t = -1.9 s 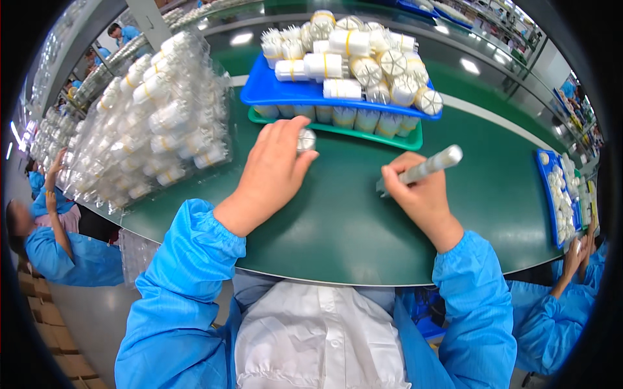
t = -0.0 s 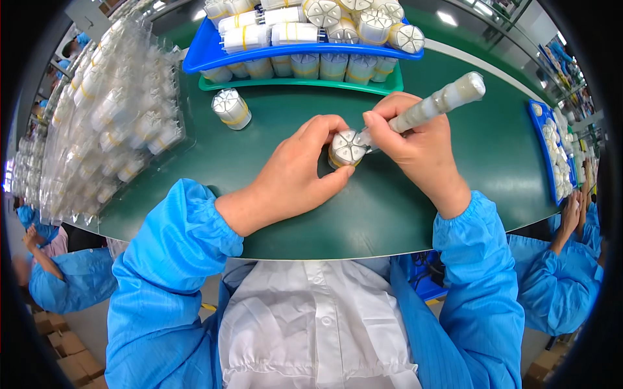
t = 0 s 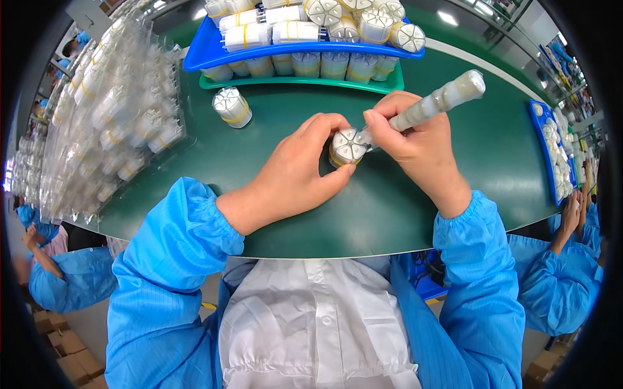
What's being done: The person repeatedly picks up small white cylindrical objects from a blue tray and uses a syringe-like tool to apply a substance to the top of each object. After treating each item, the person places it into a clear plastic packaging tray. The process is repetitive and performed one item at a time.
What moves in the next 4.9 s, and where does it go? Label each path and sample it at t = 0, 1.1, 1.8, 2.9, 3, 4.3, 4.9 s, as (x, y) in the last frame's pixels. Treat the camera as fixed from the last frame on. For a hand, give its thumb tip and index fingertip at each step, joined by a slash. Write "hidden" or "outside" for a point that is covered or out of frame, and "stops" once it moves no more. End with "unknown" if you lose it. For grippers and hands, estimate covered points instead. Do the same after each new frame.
syringe-like tool with taped handle: (423, 110) (429, 110) (423, 113) (417, 115) (415, 115) (411, 120) (395, 135)
white cylindrical bundle with yellow band: (348, 148) (347, 148) (347, 149) (227, 132) (223, 129) hidden hidden
left hand: (349, 169)/(346, 128) (346, 168)/(350, 108) (346, 168)/(353, 107) (239, 143)/(221, 91) (235, 137)/(215, 87) (57, 113)/(49, 112) unknown
right hand: (367, 117)/(375, 123) (372, 115)/(379, 122) (366, 120)/(373, 127) (367, 115)/(376, 125) (366, 116)/(375, 125) (375, 121)/(383, 126) (357, 138)/(368, 141)

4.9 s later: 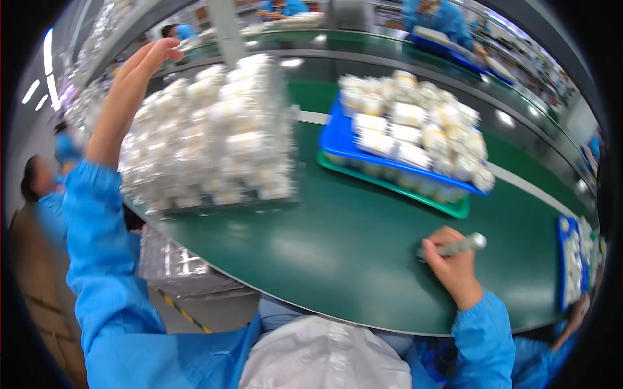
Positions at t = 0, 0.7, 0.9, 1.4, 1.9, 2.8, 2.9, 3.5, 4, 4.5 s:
syringe-like tool with taped handle: (452, 248) (440, 242) (438, 240) (410, 233) (406, 223) (478, 237) (478, 237) (482, 236) (480, 236) (474, 240)
white cylindrical bundle with yellow band: (376, 143) (373, 142) (373, 143) (352, 133) (357, 145) (412, 254) (414, 254) stops
left hand: (163, 46)/(176, 50) (368, 144)/(356, 128) (372, 145)/(359, 126) (341, 139)/(338, 121) (356, 146)/(354, 115) (408, 268)/(425, 238) (409, 267)/(428, 234) (413, 265)/(424, 228) (412, 264)/(425, 232) (411, 265)/(428, 232)
right hand: (425, 244)/(431, 248) (415, 246)/(422, 246) (415, 247)/(423, 248) (405, 248)/(413, 250) (404, 243)/(410, 242) (443, 233)/(443, 237) (442, 234)/(442, 237) (442, 234)/(443, 240) (442, 233)/(443, 237) (438, 238)/(439, 242)

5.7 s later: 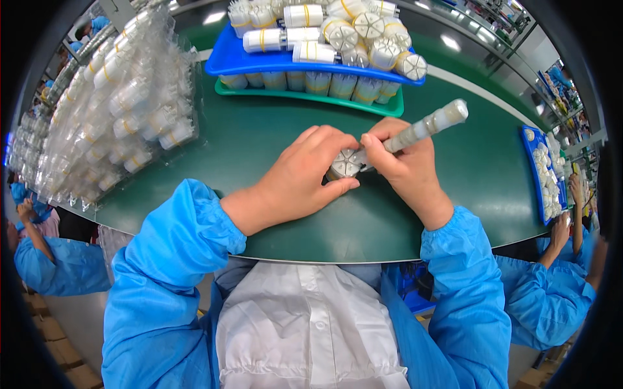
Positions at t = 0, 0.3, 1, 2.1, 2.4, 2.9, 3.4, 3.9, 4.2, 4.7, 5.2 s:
syringe-like tool with taped handle: (411, 135) (401, 135) (380, 140) (429, 132) (421, 130) (428, 129) (428, 127) (427, 129) (419, 133) stops
white cylindrical bundle with yellow band: (345, 164) (270, 119) (252, 125) stops
white cylindrical bundle with yellow band: (314, 53) (314, 53) (322, 55) (346, 157) (348, 156) (349, 158) (347, 156) (346, 157) (349, 160) (348, 162) (305, 175)
left hand: (347, 184)/(355, 145) (281, 137)/(277, 103) (316, 58)/(308, 42) (342, 176)/(345, 137) (347, 178)/(346, 137) (353, 174)/(357, 137) (351, 173)/(356, 133) (349, 172)/(353, 126) (350, 175)/(357, 126) (353, 180)/(359, 130) (308, 189)/(313, 152)
right hand: (366, 139)/(369, 146) (362, 139)/(368, 145) (350, 149)/(357, 151) (379, 129)/(381, 133) (373, 135)/(379, 140) (378, 129)/(382, 137) (377, 130)/(381, 138) (375, 132)/(379, 140) (370, 137)/(375, 142) (371, 137)/(376, 142) (376, 128)/(381, 137)

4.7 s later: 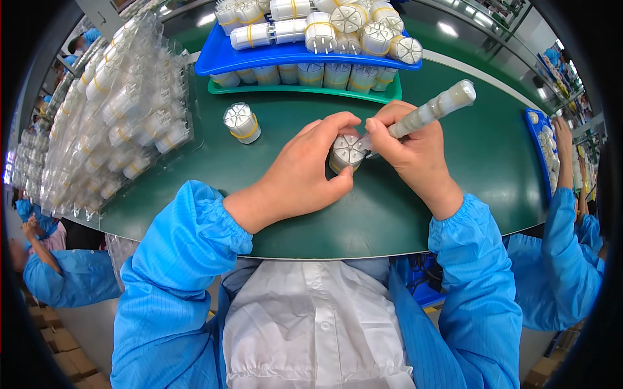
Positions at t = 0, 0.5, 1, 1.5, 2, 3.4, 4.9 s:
syringe-like tool with taped handle: (420, 117) (417, 114) (401, 121) (405, 124) (405, 121) (379, 132) (410, 128)
white cylindrical bundle with yellow band: (347, 154) (302, 171) (247, 116) (83, 73) hidden hidden hidden
white cylindrical bundle with yellow band: (249, 36) (249, 36) (249, 36) (249, 36) (249, 36) (249, 36) (339, 161)
left hand: (352, 172)/(355, 120) (306, 183)/(308, 146) (254, 130)/(233, 103) (75, 73)/(82, 77) (57, 131)/(48, 136) (215, 41)/(223, 18) (348, 176)/(345, 138)
right hand: (368, 126)/(373, 131) (373, 117)/(379, 126) (366, 126)/(374, 131) (375, 128)/(383, 135) (375, 125)/(382, 132) (351, 142)/(361, 142) (356, 135)/(365, 139)

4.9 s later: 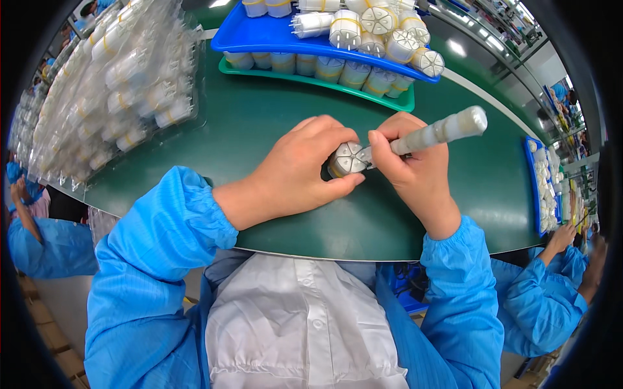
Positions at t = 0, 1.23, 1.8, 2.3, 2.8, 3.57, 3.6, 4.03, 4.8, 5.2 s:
syringe-like tool with taped handle: (423, 138) (425, 142) (426, 142) (427, 140) (389, 132) (381, 131) (381, 131) (385, 124) (425, 129) (401, 131)
white cylindrical bundle with yellow band: (348, 160) (348, 157) (350, 157) (351, 162) (257, 92) (241, 95) stops
white cylindrical bundle with yellow band: (345, 29) (345, 29) (345, 29) (345, 29) (345, 29) (343, 29) (341, 28) (341, 142) (354, 154) (348, 153)
left hand: (354, 177)/(357, 138) (355, 172)/(362, 125) (350, 172)/(359, 122) (355, 181)/(364, 135) (266, 108)/(256, 77) (360, 63)/(357, 37) (358, 59)/(356, 34) (345, 159)/(354, 129) (360, 176)/(359, 139) (360, 177)/(355, 136)
right hand: (370, 137)/(378, 142) (372, 138)/(379, 143) (374, 136)/(380, 144) (374, 137)/(379, 145) (364, 134)/(372, 139) (357, 139)/(364, 141) (357, 139)/(364, 141) (359, 136)/(364, 136) (376, 134)/(382, 140) (365, 136)/(371, 138)

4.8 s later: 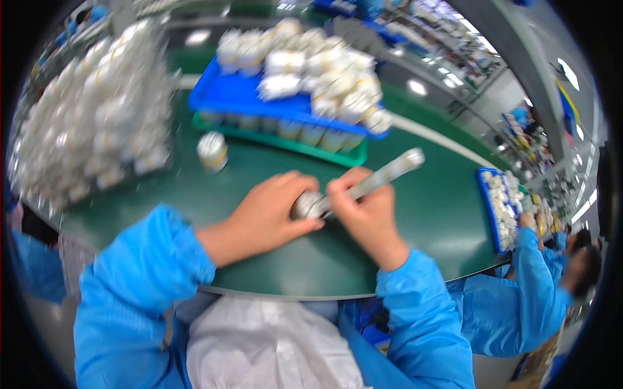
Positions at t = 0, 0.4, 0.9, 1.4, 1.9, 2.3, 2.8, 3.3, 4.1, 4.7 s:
syringe-like tool with taped handle: (373, 181) (352, 184) (372, 179) (383, 179) (387, 176) (375, 188) (377, 187) (379, 183) (350, 180) (356, 179)
white cylindrical bundle with yellow band: (212, 152) (212, 152) (212, 152) (212, 152) (212, 152) (212, 152) (212, 152) (212, 152) (136, 129) (80, 114)
white cylindrical bundle with yellow band: (310, 206) (305, 205) (307, 203) (308, 205) (308, 203) (312, 206) (311, 208) (312, 208) (214, 150) (86, 65)
left hand: (316, 225)/(314, 192) (316, 225)/(310, 190) (312, 221)/(313, 186) (307, 219)/(321, 187) (312, 218)/(318, 174) (314, 220)/(321, 183) (311, 219)/(322, 179) (315, 225)/(324, 184) (216, 163)/(205, 126) (84, 68)/(81, 55)
right hand: (328, 188)/(334, 192) (319, 190)/(324, 191) (330, 184)/(333, 190) (338, 181)/(340, 188) (340, 178)/(341, 186) (331, 188)/(334, 195) (331, 187)/(335, 194) (334, 186)/(338, 192) (321, 183)/(330, 188) (331, 182)/(340, 188)

